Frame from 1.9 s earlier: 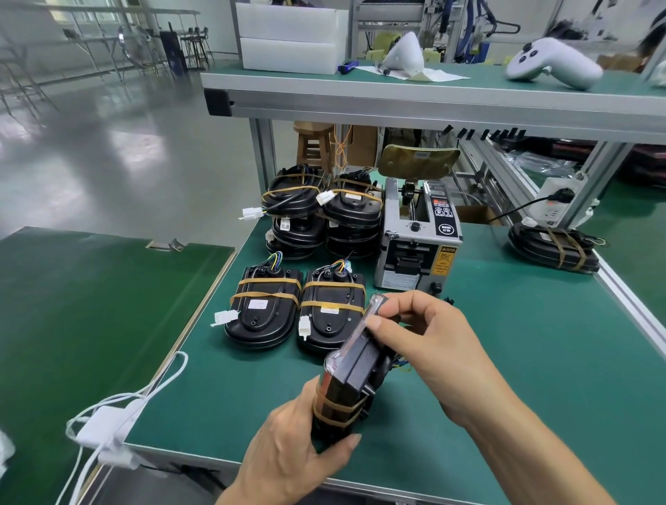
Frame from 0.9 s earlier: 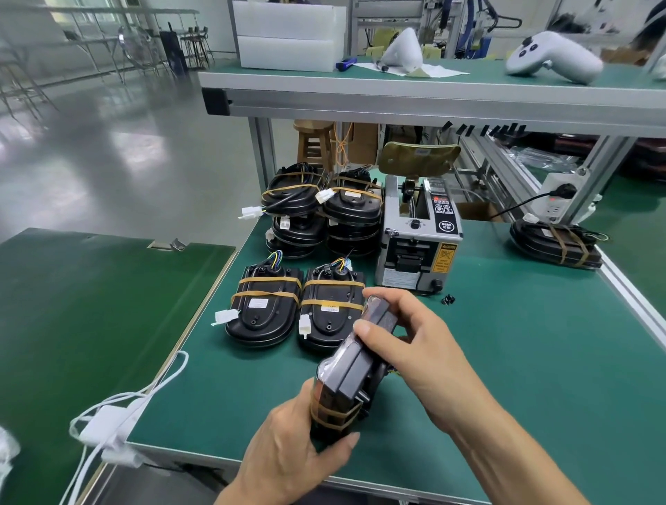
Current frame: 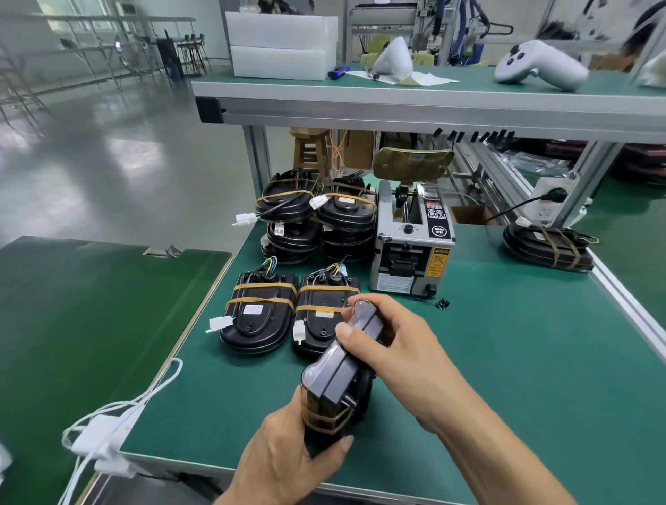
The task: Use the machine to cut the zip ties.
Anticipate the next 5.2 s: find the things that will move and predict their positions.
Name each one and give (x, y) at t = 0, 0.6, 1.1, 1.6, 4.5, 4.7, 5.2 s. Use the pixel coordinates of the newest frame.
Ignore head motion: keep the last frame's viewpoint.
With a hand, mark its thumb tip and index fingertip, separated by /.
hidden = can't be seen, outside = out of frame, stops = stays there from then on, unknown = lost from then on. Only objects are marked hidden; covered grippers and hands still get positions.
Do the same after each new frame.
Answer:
black oval lamp unit with rubber bands: (341, 375) (338, 376) (339, 373) (319, 349) (287, 285) stops
black oval lamp unit with rubber bands and red edge: (548, 248) (548, 248) (548, 248) (548, 248) (563, 275) (521, 291) (380, 393)
left hand: (342, 445)/(330, 384) (339, 435)/(323, 385) (323, 414)/(325, 374) (309, 367)/(321, 349) (301, 358)/(306, 385) (309, 366)/(312, 392) (312, 407)/(310, 362)
right hand: (341, 328)/(345, 302) (381, 294)/(348, 300) (432, 304)/(384, 300) (392, 341)/(362, 329) (547, 283)/(542, 292) (544, 323)/(537, 309) (418, 379)/(399, 346)

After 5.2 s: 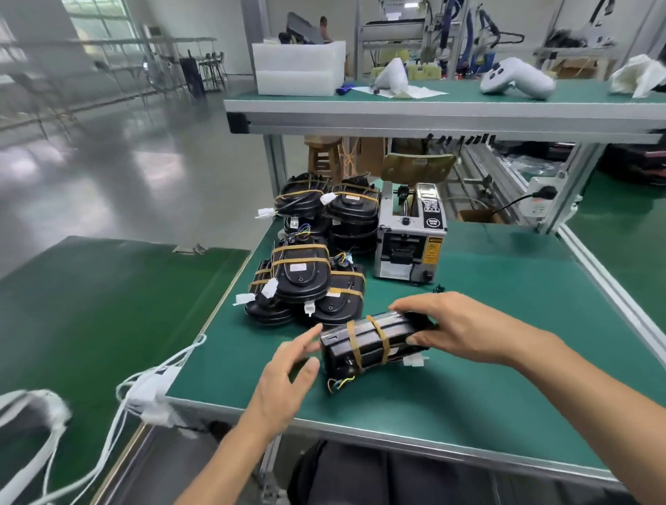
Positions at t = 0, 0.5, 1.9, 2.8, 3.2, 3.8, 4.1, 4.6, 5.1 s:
black oval lamp unit with rubber bands and red edge: (375, 344) (352, 333) (341, 312) (330, 331) (329, 330) stops
left hand: (320, 356)/(319, 327) (331, 362)/(334, 337) (332, 368)/(334, 340) (335, 363)/(336, 340) stops
right hand: (408, 338)/(392, 311) (397, 327)/(379, 297) (410, 250)/(409, 251) (335, 347)/(333, 348) (334, 346)/(331, 341) (336, 347)/(334, 351) (334, 349)/(332, 350) (332, 348)/(334, 353) (332, 338)/(340, 330)

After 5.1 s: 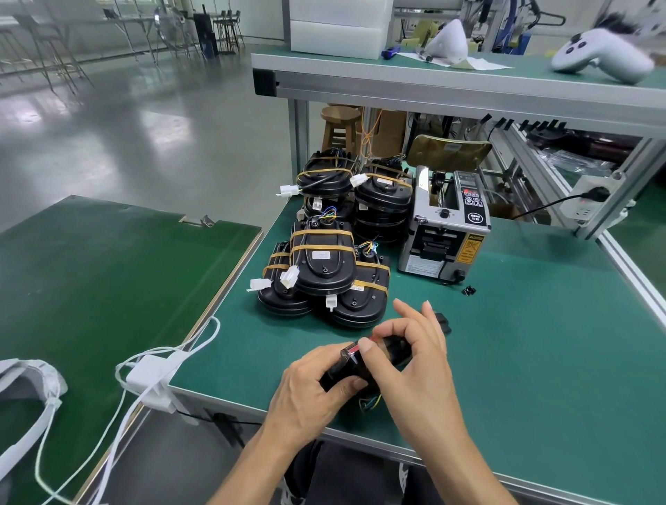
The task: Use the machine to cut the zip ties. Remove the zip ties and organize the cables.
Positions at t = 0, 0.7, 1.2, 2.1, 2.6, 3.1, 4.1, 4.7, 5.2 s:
right hand: (363, 344)/(373, 336) (347, 359)/(372, 316) (448, 253)/(439, 249) (441, 246)/(442, 251) (435, 321)/(437, 332) (428, 323)/(429, 332) (427, 320)/(433, 324) (426, 320)/(435, 313) (418, 322)/(429, 314)

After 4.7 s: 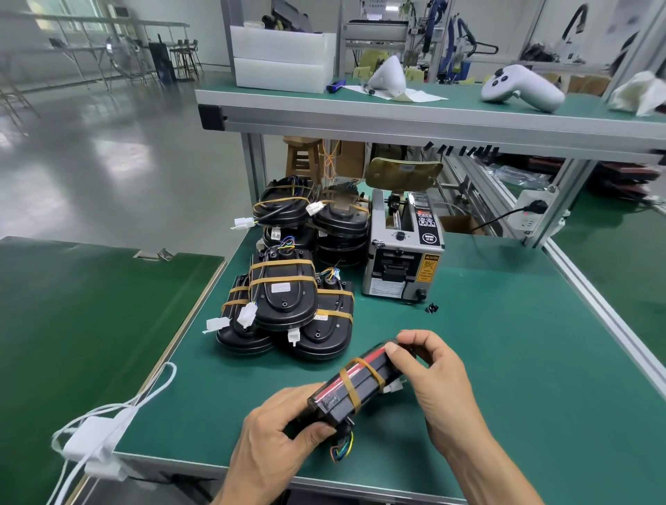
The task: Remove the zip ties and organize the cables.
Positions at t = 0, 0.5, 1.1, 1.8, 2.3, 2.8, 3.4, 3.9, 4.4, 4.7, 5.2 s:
black oval lamp unit with rubber bands and red edge: (359, 386) (358, 382) (354, 379) (348, 359) (346, 365) stops
left hand: (328, 418)/(329, 383) (328, 416)/(329, 380) (328, 415)/(329, 380) (340, 442)/(315, 363) (333, 426)/(319, 363) stops
right hand: (389, 348)/(396, 340) (381, 350)/(391, 340) (382, 344)/(400, 318) (325, 382)/(369, 300) (409, 287)/(407, 277) (401, 270)/(395, 276) (403, 270)/(397, 268) (372, 320)/(378, 329) (371, 324)/(372, 335) (370, 326)/(374, 335) (368, 329)/(372, 333)

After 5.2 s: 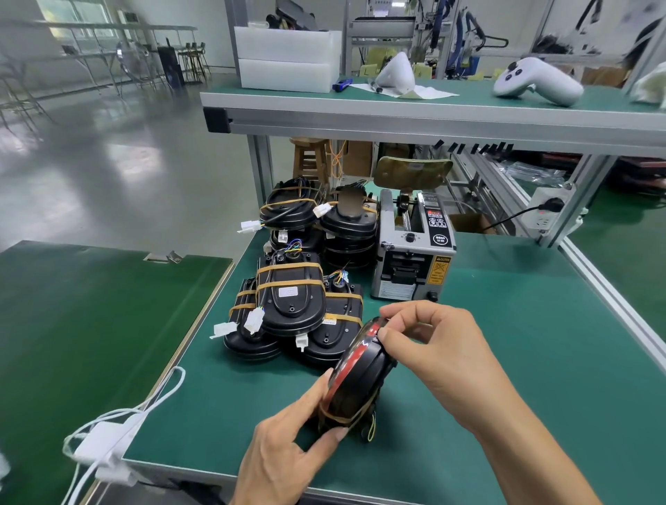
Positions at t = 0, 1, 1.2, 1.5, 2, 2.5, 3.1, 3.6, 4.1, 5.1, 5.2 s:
black oval lamp unit with rubber bands and red edge: (357, 375) (357, 375) (357, 375) (356, 373) (348, 370) (336, 384) (339, 385) (339, 383) (340, 384) (332, 392) (332, 392)
left hand: (339, 433)/(326, 369) (341, 431)/(327, 368) (340, 433)/(328, 369) (342, 434)/(327, 368) (344, 454)/(318, 367) (343, 431)/(302, 372) (350, 430)/(313, 374) (354, 433)/(315, 380) (339, 423)/(309, 379) (341, 447)/(316, 391) (341, 447)/(318, 389)
right hand: (378, 337)/(382, 341) (371, 330)/(371, 315) (356, 364)/(364, 314) (379, 332)/(381, 293) (317, 404)/(355, 316) (406, 291)/(404, 280) (409, 274)/(411, 266) (412, 269)/(407, 266) (383, 317)/(382, 325) (347, 358)/(348, 370) (346, 358)/(347, 370)

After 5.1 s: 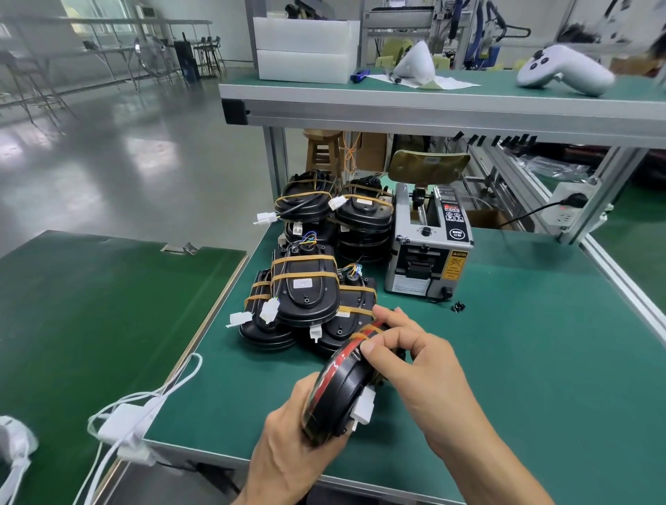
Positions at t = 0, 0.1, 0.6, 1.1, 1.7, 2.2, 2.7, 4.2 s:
left hand: (354, 437)/(330, 381) (354, 437)/(332, 379) (355, 434)/(337, 374) (355, 433)/(337, 378) (349, 430)/(327, 372) (353, 419)/(323, 371) (353, 417)/(330, 382) (361, 413)/(334, 380)
right hand: (362, 349)/(363, 361) (361, 349)/(362, 361) (356, 354)/(359, 359) (356, 350)/(362, 336) (336, 373)/(356, 314) (424, 292)/(421, 288) (369, 307)/(372, 339) (410, 297)/(408, 304)

